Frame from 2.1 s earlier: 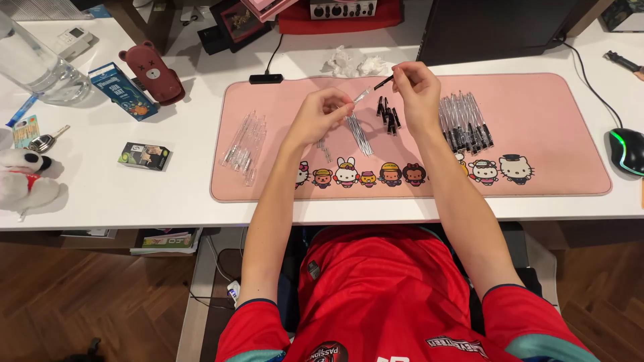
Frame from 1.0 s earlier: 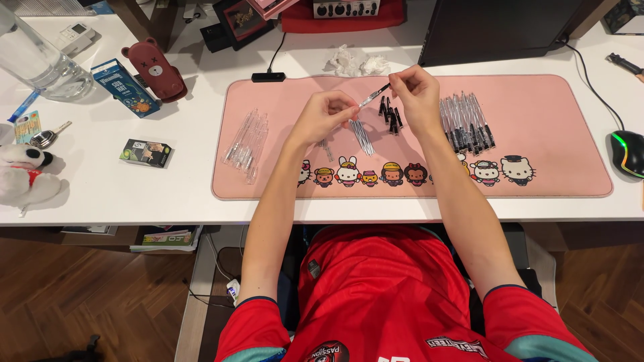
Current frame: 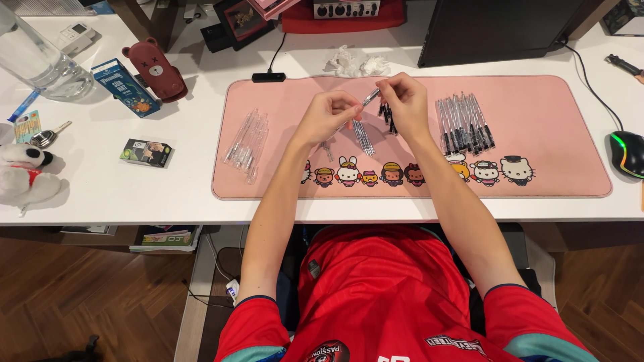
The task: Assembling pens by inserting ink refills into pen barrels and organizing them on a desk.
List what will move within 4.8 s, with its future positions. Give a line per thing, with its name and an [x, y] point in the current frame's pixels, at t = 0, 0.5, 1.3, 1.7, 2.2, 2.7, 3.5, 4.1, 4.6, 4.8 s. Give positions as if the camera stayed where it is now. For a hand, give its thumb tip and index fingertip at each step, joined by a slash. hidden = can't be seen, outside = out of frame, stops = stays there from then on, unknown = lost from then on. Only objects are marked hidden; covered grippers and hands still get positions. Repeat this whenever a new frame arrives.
clear pen barrel with refill: [360, 107] [365, 105] [363, 104] [363, 102] [362, 103] [365, 103] [354, 94] stops
black pen clicker piece: [377, 92] [384, 80] [379, 78] [380, 77] [380, 74] [383, 77] [368, 67] stops
left hand: [361, 110]/[363, 106] [363, 107]/[369, 109] [362, 109]/[368, 111] [362, 107]/[367, 109] [363, 107]/[367, 110] [365, 109]/[368, 110] [350, 103]/[358, 104] stops
right hand: [380, 81]/[377, 83] [392, 75]/[392, 63] [367, 92]/[381, 67] [369, 90]/[386, 60] [367, 91]/[384, 61] [371, 91]/[390, 56] [616, 144]/[640, 130] [624, 145]/[636, 133] [626, 152]/[636, 136] [628, 152]/[637, 135]

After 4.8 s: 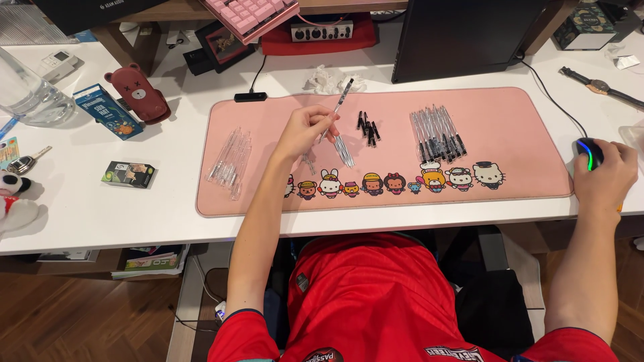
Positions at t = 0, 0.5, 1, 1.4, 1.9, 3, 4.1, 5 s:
clear pen barrel with refill: [335, 112] [331, 108] [328, 94] [352, 112] [357, 114] [364, 129] [442, 157] [406, 125]
black pen clicker piece: [348, 86] [343, 81] [333, 62] [363, 86] [365, 88] [389, 126] [455, 151] [421, 134]
left hand: [330, 119]/[338, 122] [329, 114]/[335, 113] [327, 101]/[334, 105] [350, 122]/[353, 125] [355, 121]/[358, 126] [350, 131]/[354, 124] [409, 220]/[461, 168] [305, 99]/[302, 90]
right hand: [589, 154]/[594, 139] [586, 145]/[605, 131] [449, 98]/[451, 84] [355, 96]/[356, 76] [356, 100]/[366, 75] [383, 129]/[388, 116] [450, 142]/[450, 144] [406, 126]/[410, 123]

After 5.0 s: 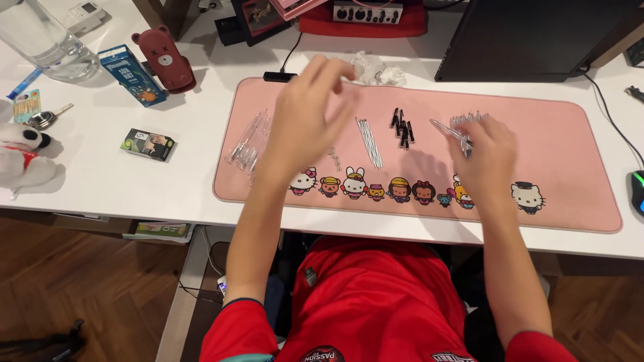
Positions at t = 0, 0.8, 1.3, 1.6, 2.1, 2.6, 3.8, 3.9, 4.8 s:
crumpled white tissue: [389, 75] [389, 75] [389, 75] [390, 73] [398, 68] [439, 77] [420, 83] [420, 86] [412, 98]
empty clear pen barrel: hidden hidden hidden hidden hidden hidden [369, 78] [394, 79] [413, 93]
left hand: [358, 95]/[355, 84] [342, 92]/[342, 96] [336, 91]/[334, 93] [338, 92]/[337, 87] [339, 96]/[336, 96] [268, 83]/[268, 81] [367, 91]/[371, 87] [383, 91]/[388, 84] [400, 113]/[398, 108]
right hand: [451, 133]/[456, 130] [454, 121]/[461, 125] [450, 120]/[467, 125] [390, 83]/[398, 64] [405, 62]/[404, 61] [446, 79]/[446, 73] [431, 85]/[428, 75] [428, 88]/[426, 77] [417, 90]/[411, 86]

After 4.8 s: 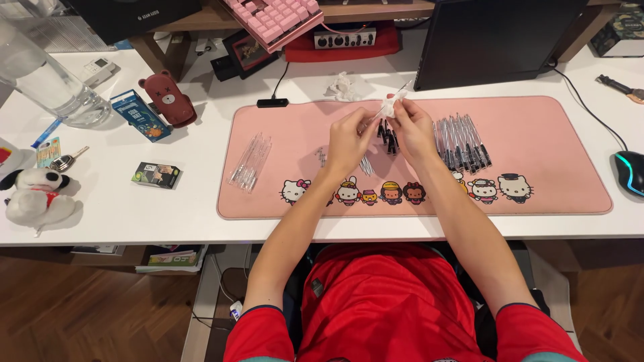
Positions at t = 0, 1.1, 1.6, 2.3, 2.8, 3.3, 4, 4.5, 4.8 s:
crumpled white tissue: [390, 106] [382, 113] [391, 108] [391, 111] [411, 102] [390, 110] [387, 107] [389, 109] [394, 106]
empty clear pen barrel: [391, 102] [390, 101] [389, 108] [387, 116] [394, 113] [346, 97] [374, 119] stops
left hand: [381, 120]/[379, 116] [380, 121]/[368, 118] [383, 125]/[381, 121] [381, 123]/[381, 123] [386, 124]/[385, 118] [358, 97]/[362, 94] [379, 116]/[374, 126] [378, 119]/[377, 128] [380, 122]/[378, 132]
right hand: [395, 99]/[390, 96] [386, 103]/[382, 103] [397, 99]/[393, 101] [397, 102]/[392, 106] [412, 95]/[408, 98] [395, 102]/[392, 103] [388, 104]/[384, 100] [389, 106]/[383, 107] [398, 100]/[394, 101]

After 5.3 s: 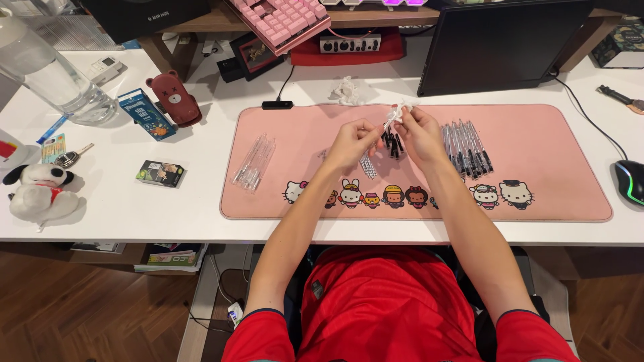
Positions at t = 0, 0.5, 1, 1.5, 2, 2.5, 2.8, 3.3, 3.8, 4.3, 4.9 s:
crumpled white tissue: [397, 113] [394, 113] [398, 112] [403, 111] [401, 110] [399, 113] [426, 103] [385, 92] [379, 93] stops
empty clear pen barrel: [380, 130] [378, 128] [379, 126] [380, 127] [377, 123] [371, 124] [343, 94] [334, 98] [316, 92] stops
left hand: [383, 128]/[381, 136] [380, 123]/[380, 134] [379, 126]/[376, 135] [378, 127]/[379, 135] [380, 126]/[374, 129] [376, 124]/[368, 125] [345, 101]/[344, 96] [332, 100]/[339, 98] [313, 94]/[322, 94] [307, 94]/[316, 93] [311, 95]/[317, 91]
right hand: [401, 106]/[397, 108] [398, 107]/[395, 107] [398, 108]/[399, 104] [401, 109]/[397, 110] [402, 109]/[397, 106] [399, 109]/[398, 111] [420, 107]/[428, 98] [391, 98]/[387, 86] [344, 137]/[347, 139] [322, 152]/[317, 151] [327, 147]/[329, 141]

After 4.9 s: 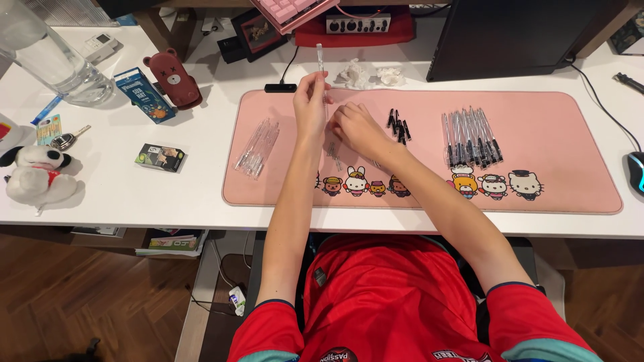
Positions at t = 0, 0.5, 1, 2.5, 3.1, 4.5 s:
empty clear pen barrel: [321, 73] [342, 78] [373, 102] [373, 104] [369, 103] [329, 77]
small metal pen spring: [333, 131] [358, 109] [400, 81] [393, 85] hidden hidden
left hand: [319, 75]/[325, 71] [340, 80]/[346, 77] [370, 100]/[375, 100] [371, 102]/[376, 102] [368, 100]/[375, 99] [333, 78]/[329, 74]
right hand: [333, 131]/[336, 125] [358, 115]/[356, 107] [407, 81]/[406, 77] [398, 85]/[395, 79] [397, 92]/[391, 73] [367, 124]/[365, 121]

